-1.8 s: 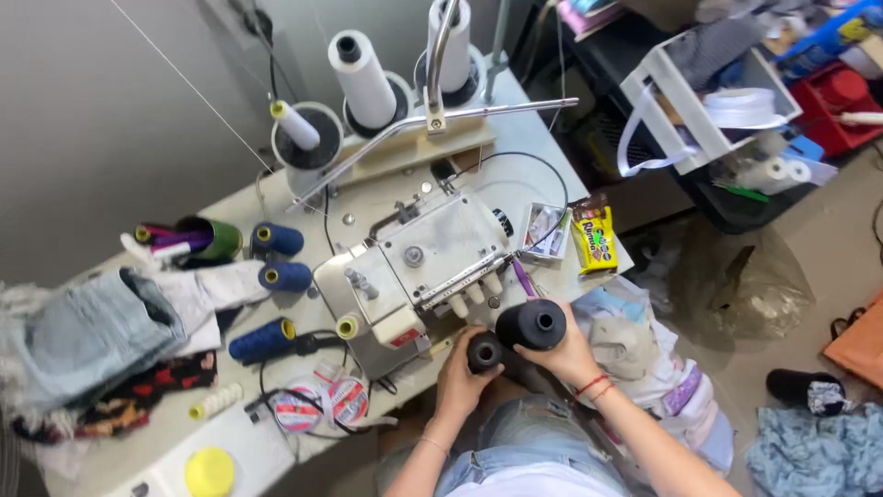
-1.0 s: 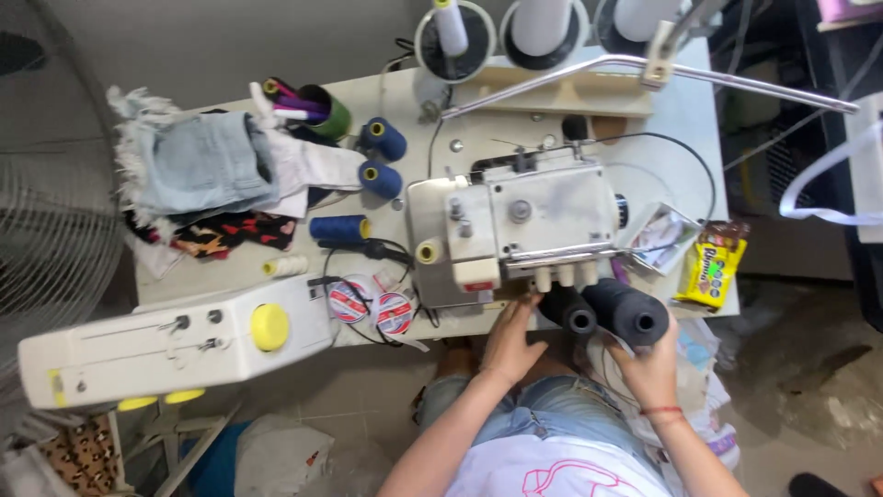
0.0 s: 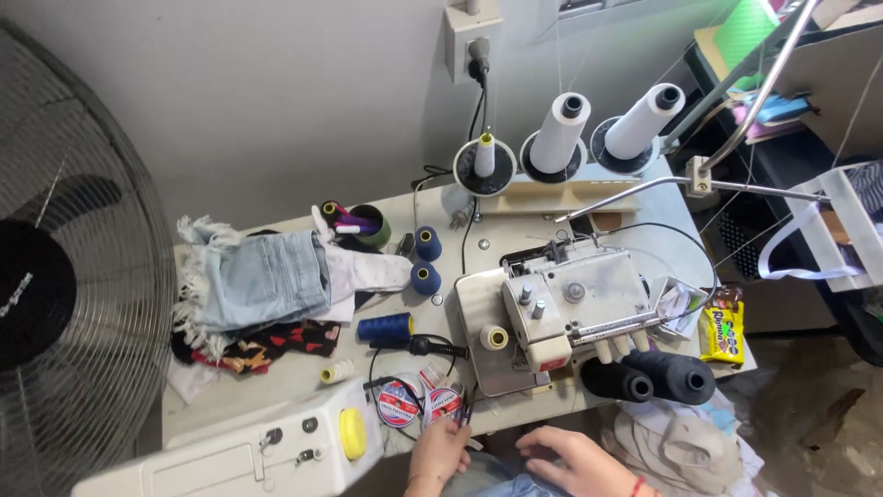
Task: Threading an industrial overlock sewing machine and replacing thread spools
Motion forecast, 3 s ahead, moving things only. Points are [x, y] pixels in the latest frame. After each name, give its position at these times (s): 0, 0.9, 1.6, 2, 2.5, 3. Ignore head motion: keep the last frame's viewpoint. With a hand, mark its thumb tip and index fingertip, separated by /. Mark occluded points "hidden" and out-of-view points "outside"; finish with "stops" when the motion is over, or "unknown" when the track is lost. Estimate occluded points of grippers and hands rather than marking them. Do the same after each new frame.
small thread snips: [465, 409] [499, 146] [504, 129] [506, 148] [497, 129] [493, 129]
left hand: [469, 428]/[463, 439] [461, 421]/[461, 401] [443, 404]/[448, 390] [467, 409]/[471, 391] [477, 397]/[480, 382] [475, 396]/[480, 380]
right hand: [528, 465]/[520, 449] [495, 149]/[503, 167] [497, 129]/[507, 153] [501, 153]/[510, 168] [496, 130]/[504, 151] [490, 132]/[499, 154]

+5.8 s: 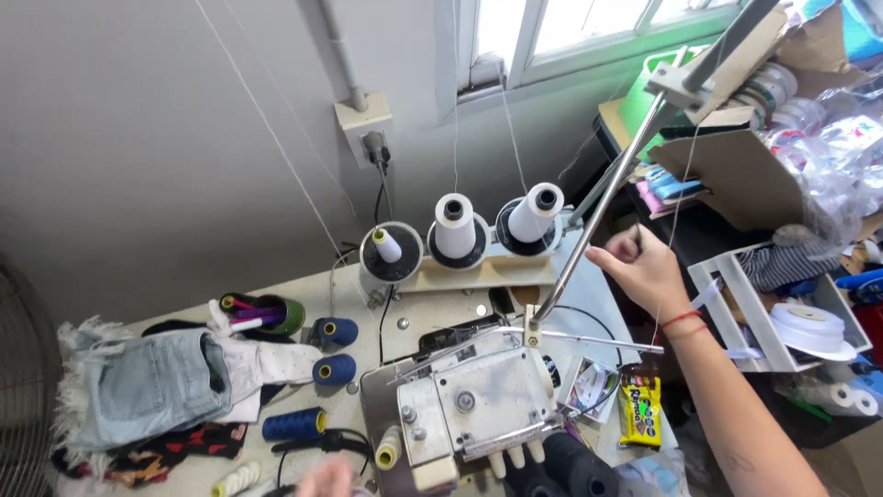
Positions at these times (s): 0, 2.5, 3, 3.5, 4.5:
large black thread cone: [582, 468] [582, 468] [582, 468] [582, 468] [586, 442]
small white thread cone with yellow core: [386, 244] [386, 244] [369, 225] [608, 466] [628, 319]
large white thread cone: [454, 225] [616, 274] stops
small thread snips: [636, 242] [643, 275] [701, 323] [692, 339] [680, 360]
left hand: [353, 483]/[349, 457] [283, 331]/[258, 314] [373, 220]/[369, 212] [614, 484]/[612, 489] [608, 486]/[626, 464]
right hand: [589, 251]/[624, 261] [610, 280]/[634, 264] [665, 307]/[690, 328] outside/[619, 448] [667, 356]/[668, 346]

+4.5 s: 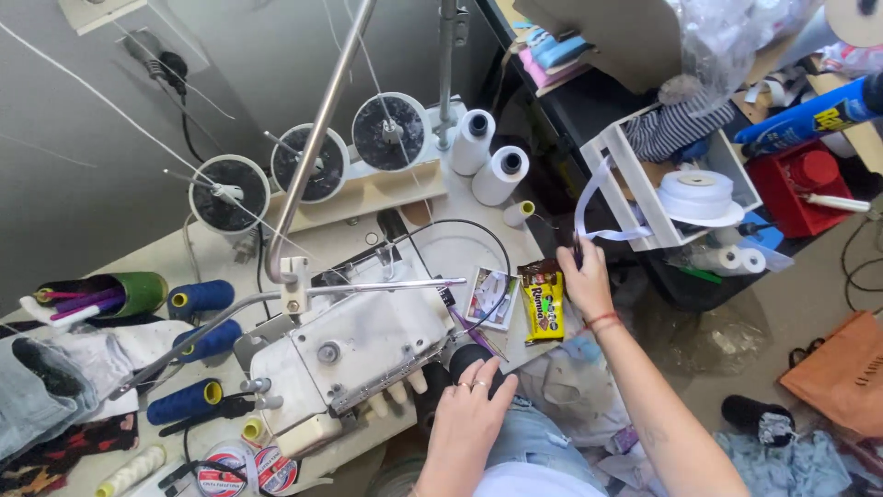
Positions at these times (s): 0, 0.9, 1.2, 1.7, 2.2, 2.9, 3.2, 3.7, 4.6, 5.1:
large black thread cone: [472, 364] [496, 457] [515, 446] [637, 412] [658, 282] [392, 97] [391, 113] [380, 123] stops
left hand: [493, 404]/[510, 379] outside/[469, 410] outside/[448, 401] outside outside [485, 332]/[509, 349] [479, 325]/[499, 342] [490, 320]/[515, 342] [132, 319]/[218, 263] [271, 31]/[276, 31]
right hand: [562, 252]/[567, 239] [589, 417]/[553, 357] outside/[529, 396] outside/[614, 379] [592, 312]/[638, 243] [379, 144]/[395, 60] [388, 155]/[400, 77] [450, 257]/[447, 266] outside outside

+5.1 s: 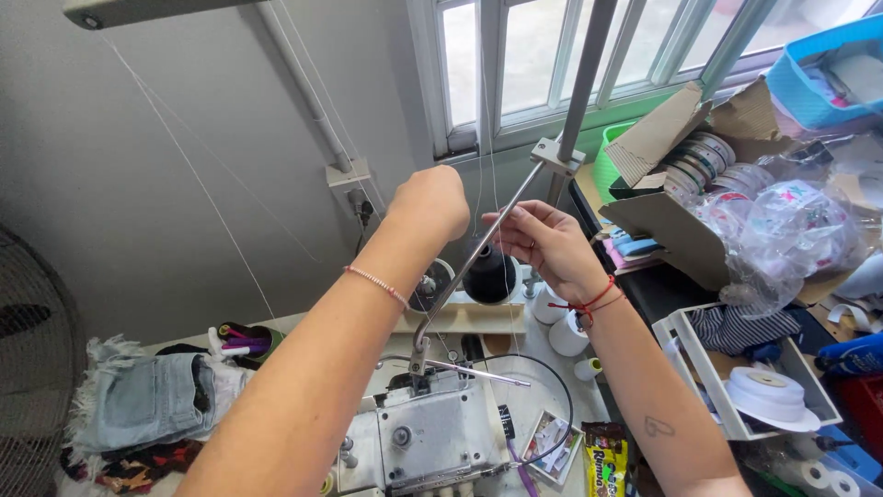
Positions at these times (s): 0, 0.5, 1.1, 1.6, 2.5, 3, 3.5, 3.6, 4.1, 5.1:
left hand: [448, 217]/[450, 217] [494, 203]/[496, 207] [485, 136]/[490, 140] [484, 150]/[484, 149] [474, 121]/[481, 124] [439, 113]/[452, 130] [433, 152]/[441, 159] [436, 160]/[442, 170] [445, 163]/[454, 172] [437, 172]/[446, 181]
right hand: [512, 209]/[502, 210] [525, 178]/[513, 174] [497, 280]/[492, 256] [560, 308]/[550, 304] [555, 319]/[548, 319] [553, 359]/[555, 368] [570, 281]/[562, 283] [547, 246]/[541, 248] [495, 214]/[488, 202] [430, 143]/[416, 128]

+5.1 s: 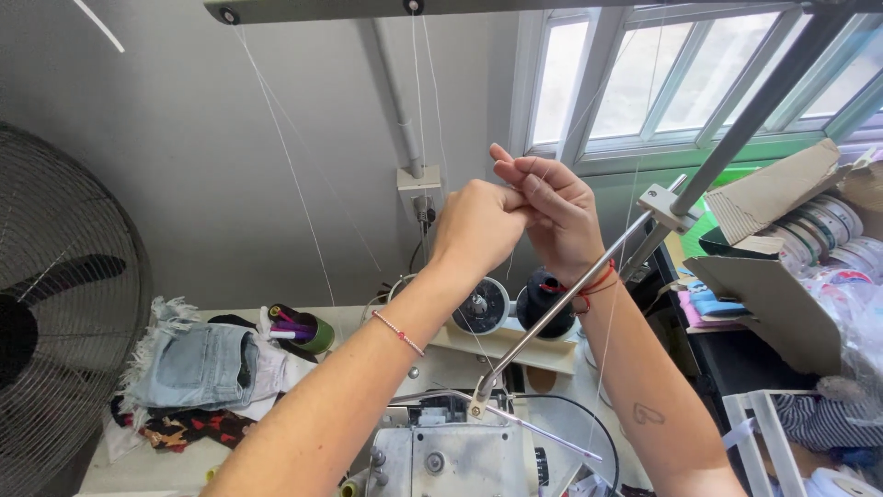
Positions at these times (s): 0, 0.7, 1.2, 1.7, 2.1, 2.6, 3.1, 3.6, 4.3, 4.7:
left hand: [532, 210]/[539, 221] [523, 155]/[545, 155] [494, 170]/[528, 170] [587, 403]/[596, 186] [534, 250]/[543, 247] [541, 271]/[552, 273] [506, 231]/[509, 247] [523, 271]/[536, 269] [522, 272]/[536, 262] [545, 277]/[544, 274]
right hand: [529, 178]/[517, 161] [731, 370]/[743, 364] [550, 326]/[601, 257] [563, 342]/[557, 308] [652, 218]/[637, 218] [611, 285]/[560, 288] [592, 236]/[578, 255] [577, 204]/[559, 223] [529, 288]/[546, 270] [526, 288]/[561, 249]

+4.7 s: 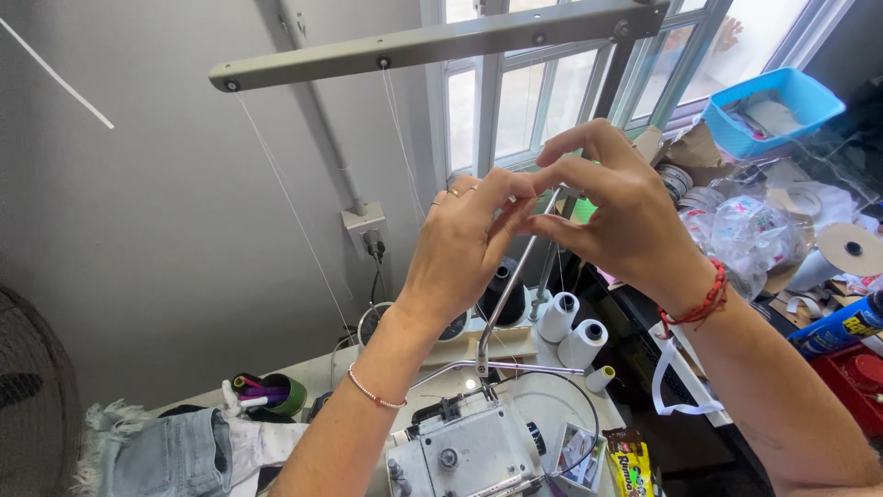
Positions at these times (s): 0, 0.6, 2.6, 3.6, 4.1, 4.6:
slim black thread cone: hidden hidden outside outside [548, 340] [423, 281]
left hand: [528, 207]/[525, 207] [533, 198]/[526, 211] outside outside outside [321, 471]/[331, 466]
right hand: [516, 221]/[532, 187] [554, 217]/[550, 207] [719, 422]/[720, 427] outside [581, 361]/[587, 322] [437, 292]/[433, 260]

